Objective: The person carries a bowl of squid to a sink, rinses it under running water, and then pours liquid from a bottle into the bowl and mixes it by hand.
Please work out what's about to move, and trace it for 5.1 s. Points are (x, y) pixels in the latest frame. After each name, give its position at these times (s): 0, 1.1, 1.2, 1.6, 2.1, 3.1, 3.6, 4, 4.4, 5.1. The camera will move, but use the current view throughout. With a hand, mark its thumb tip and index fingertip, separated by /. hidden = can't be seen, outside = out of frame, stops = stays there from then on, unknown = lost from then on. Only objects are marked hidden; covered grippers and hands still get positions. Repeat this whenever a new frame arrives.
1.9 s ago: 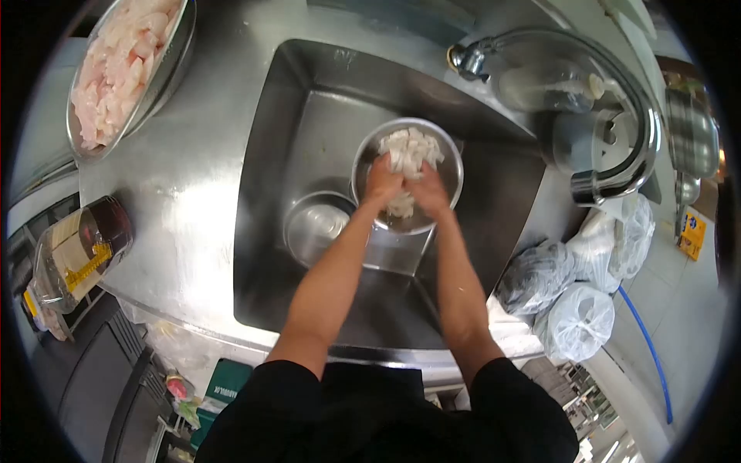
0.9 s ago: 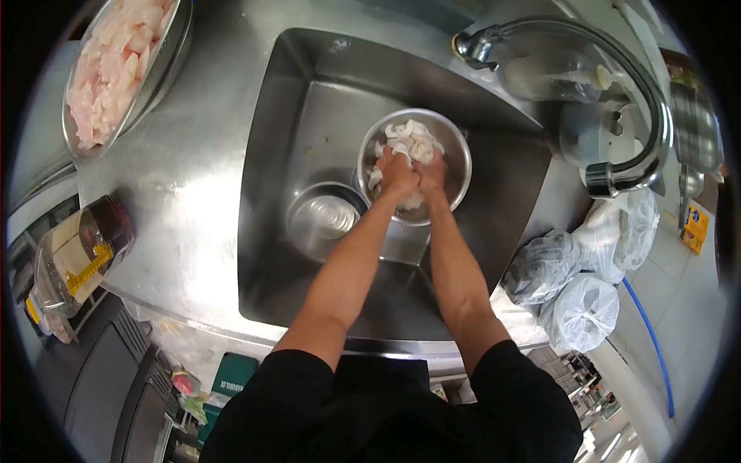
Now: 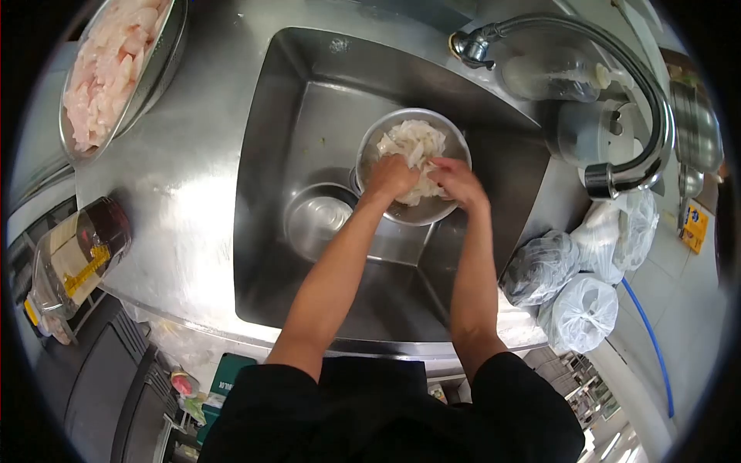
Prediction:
white squid pieces: (412, 156) (404, 148) (406, 145) (397, 156) (410, 153) (415, 151) (417, 157) (416, 149) (420, 143) (414, 150)
left hand: (415, 174)/(404, 164) (402, 189)/(411, 164) (404, 175)/(411, 149) (414, 172)/(386, 144) (405, 156)/(401, 140) (414, 154)/(391, 140) (414, 171)/(412, 156) (417, 167)/(405, 146) (422, 168)/(426, 148) (408, 175)/(421, 156)
right hand: (429, 179)/(430, 159) (409, 183)/(417, 153) (415, 170)/(426, 145) (408, 153)/(413, 130) (416, 166)/(429, 144) (442, 168)/(444, 148) (437, 176)/(439, 151) (438, 168)/(440, 150) (434, 169)/(441, 139) (444, 172)/(444, 146)

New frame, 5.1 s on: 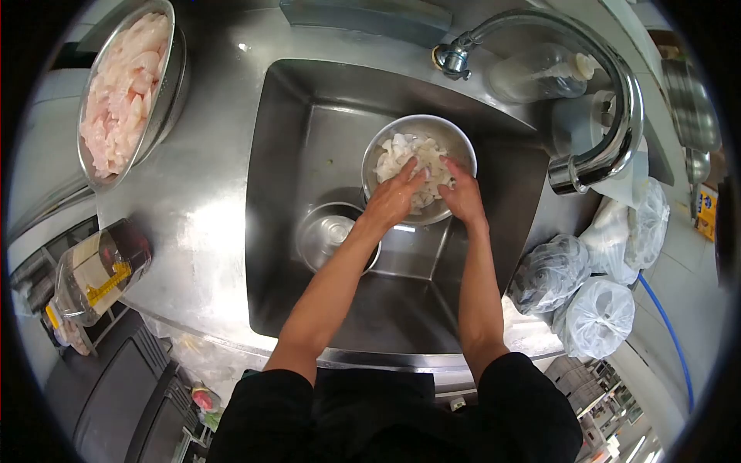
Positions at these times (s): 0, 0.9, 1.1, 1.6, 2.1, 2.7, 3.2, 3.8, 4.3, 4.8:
round metal colander: (418, 169) (422, 170) (423, 181) (412, 229) (402, 264) (392, 272) (392, 286) (410, 257) (404, 212) (424, 216)
white squid pieces: (413, 166) (415, 171) (416, 180) (405, 208) (393, 250) (382, 240) (386, 269) (400, 245) (406, 195) (415, 200)
left hand: (408, 190)/(420, 171) (375, 177)/(365, 169) (380, 201)/(377, 194) (366, 235)/(368, 220) (356, 263)/(359, 250) (355, 272)/(361, 252) (356, 282)/(362, 253) (370, 264)/(375, 236) (369, 233)/(368, 201) (380, 228)/(384, 202)
right hand: (445, 185)/(443, 159) (431, 194)/(421, 166) (415, 199)/(395, 186) (408, 222)/(413, 189) (397, 247)/(395, 221) (393, 264)/(416, 230) (414, 284)/(423, 256) (423, 253)/(427, 230) (419, 122)/(426, 68) (420, 211)/(417, 183)

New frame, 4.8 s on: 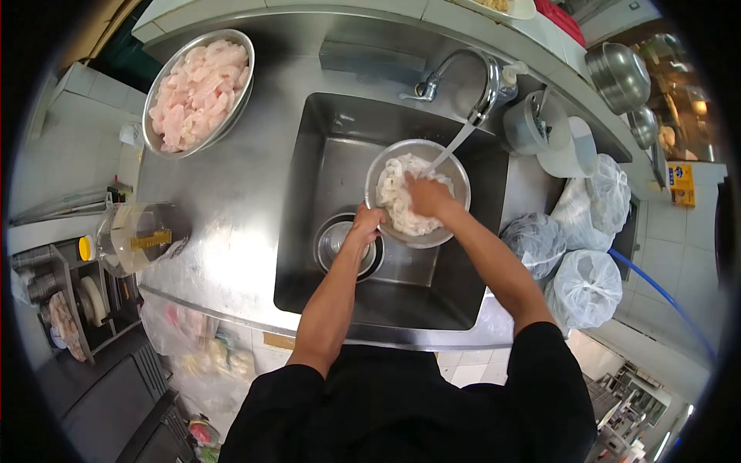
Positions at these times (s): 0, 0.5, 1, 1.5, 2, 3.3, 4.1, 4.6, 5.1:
round metal colander: (417, 193) (416, 199) (404, 195) (429, 190) (440, 182) (419, 177) (431, 175) (433, 193) (443, 245)
white squid pieces: (410, 194) (408, 205) (399, 198) (423, 190) (448, 187) (415, 182) (422, 173) (442, 192) (500, 225)
left hand: (385, 217)/(387, 200) (383, 219)/(382, 206) (371, 217)/(371, 208) (389, 165)/(393, 155) (440, 199)/(460, 188) (420, 181)/(431, 162) (425, 187)/(435, 178) (433, 194)/(440, 181) (517, 272)/(518, 248)
right hand: (415, 201)/(410, 182) (405, 179)/(419, 165) (402, 181)/(406, 176) (451, 228)/(449, 217) (455, 223)/(450, 214) (438, 217)/(431, 206) (450, 213)/(444, 204) (456, 232)/(449, 222) (497, 295)/(493, 283)

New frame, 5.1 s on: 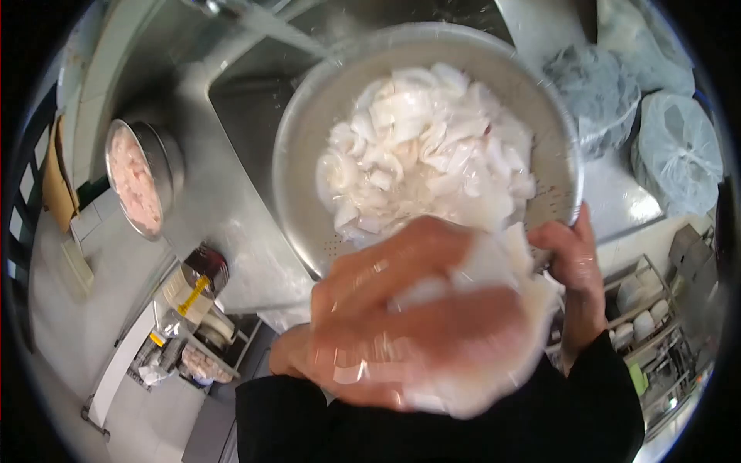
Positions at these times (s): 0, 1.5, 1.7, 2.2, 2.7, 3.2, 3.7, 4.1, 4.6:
round metal colander: (426, 168) (380, 90) (362, 92) (361, 84) (369, 83) (373, 70) (350, 81) (359, 89) (372, 85)
white squid pieces: (426, 162) (387, 93) (369, 102) (367, 80) (374, 77) (377, 64) (361, 96) (373, 90) (385, 83)
left hand: (510, 264)/(486, 216) (377, 99)/(367, 52) (404, 77)/(385, 44) (368, 113)/(377, 72) (380, 105)/(358, 61) (374, 111)/(372, 65) (358, 76)/(370, 54) (368, 88)/(380, 50) (392, 96)/(388, 60)
right hand: (538, 227)/(534, 198) (443, 112)/(431, 101) (432, 112)/(419, 95) (426, 113)/(412, 94) (428, 115)/(416, 102) (434, 104)/(421, 92) (413, 111)/(401, 91) (422, 111)/(408, 92) (435, 113)/(423, 91)

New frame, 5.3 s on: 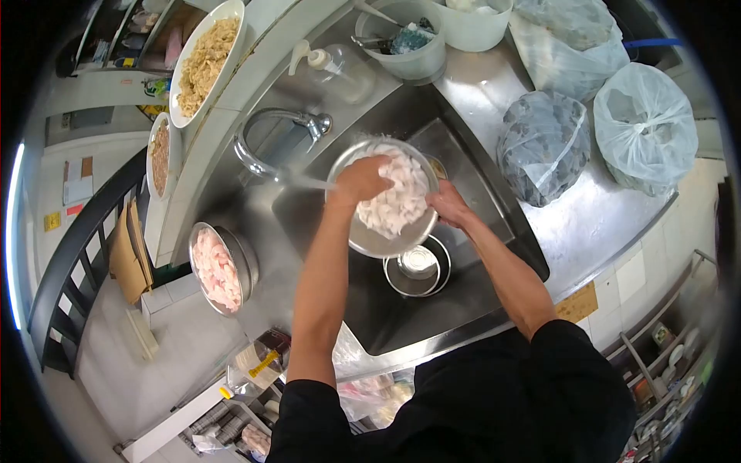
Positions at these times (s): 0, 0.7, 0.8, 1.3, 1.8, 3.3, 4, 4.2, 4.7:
round metal colander: (382, 197) (397, 195) (398, 196) (394, 197) (395, 200) (403, 203) (414, 203) (419, 206) (410, 199)
white squid pieces: (391, 193) (399, 194) (397, 195) (395, 197) (394, 207) (407, 203) (427, 197) (412, 217) (406, 204)
left hand: (392, 189)/(391, 165) (375, 224)/(369, 216) (386, 237)/(386, 223) (394, 240)/(391, 230) (391, 245)/(386, 232) (397, 241)/(394, 226) (407, 244)/(404, 231) (408, 244)/(405, 231) (400, 243)/(397, 230)
right hand: (431, 198)/(420, 186) (445, 209)/(441, 193) (441, 200)/(438, 176) (397, 207)/(386, 194) (398, 201)/(384, 189) (416, 205)/(409, 174) (408, 204)/(398, 189) (414, 214)/(395, 202) (412, 211)/(398, 186)

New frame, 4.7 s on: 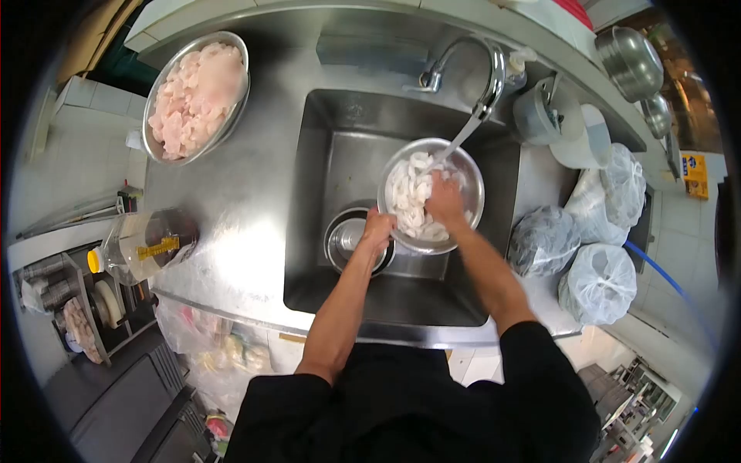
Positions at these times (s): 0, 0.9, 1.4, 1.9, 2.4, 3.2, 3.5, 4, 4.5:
round metal colander: (431, 196) (416, 188) (425, 189) (432, 183) (393, 200) (355, 235) (357, 234) (353, 243) (348, 241)
white squid pieces: (420, 196) (408, 186) (422, 197) (429, 183) (392, 200) (359, 233) (358, 232) (355, 241) (351, 240)
small steel pot: hidden hidden hidden hidden hidden (419, 197) (428, 205) (438, 199) (420, 183)
left hand: (393, 221)/(393, 208) (386, 219)/(388, 208) (389, 212)/(387, 201) (395, 209)/(395, 195) (358, 236)/(356, 220) (328, 278)/(328, 259) (322, 281)/(320, 254) (320, 291)/(315, 261) (319, 289)/(317, 263)
right hand: (421, 205)/(426, 178) (410, 188)/(422, 168) (420, 171)/(419, 158) (427, 123)/(427, 115) (454, 160)/(452, 156) (433, 196)/(437, 197) (453, 213)/(440, 224) (463, 225)/(433, 223) (439, 199)/(431, 204)

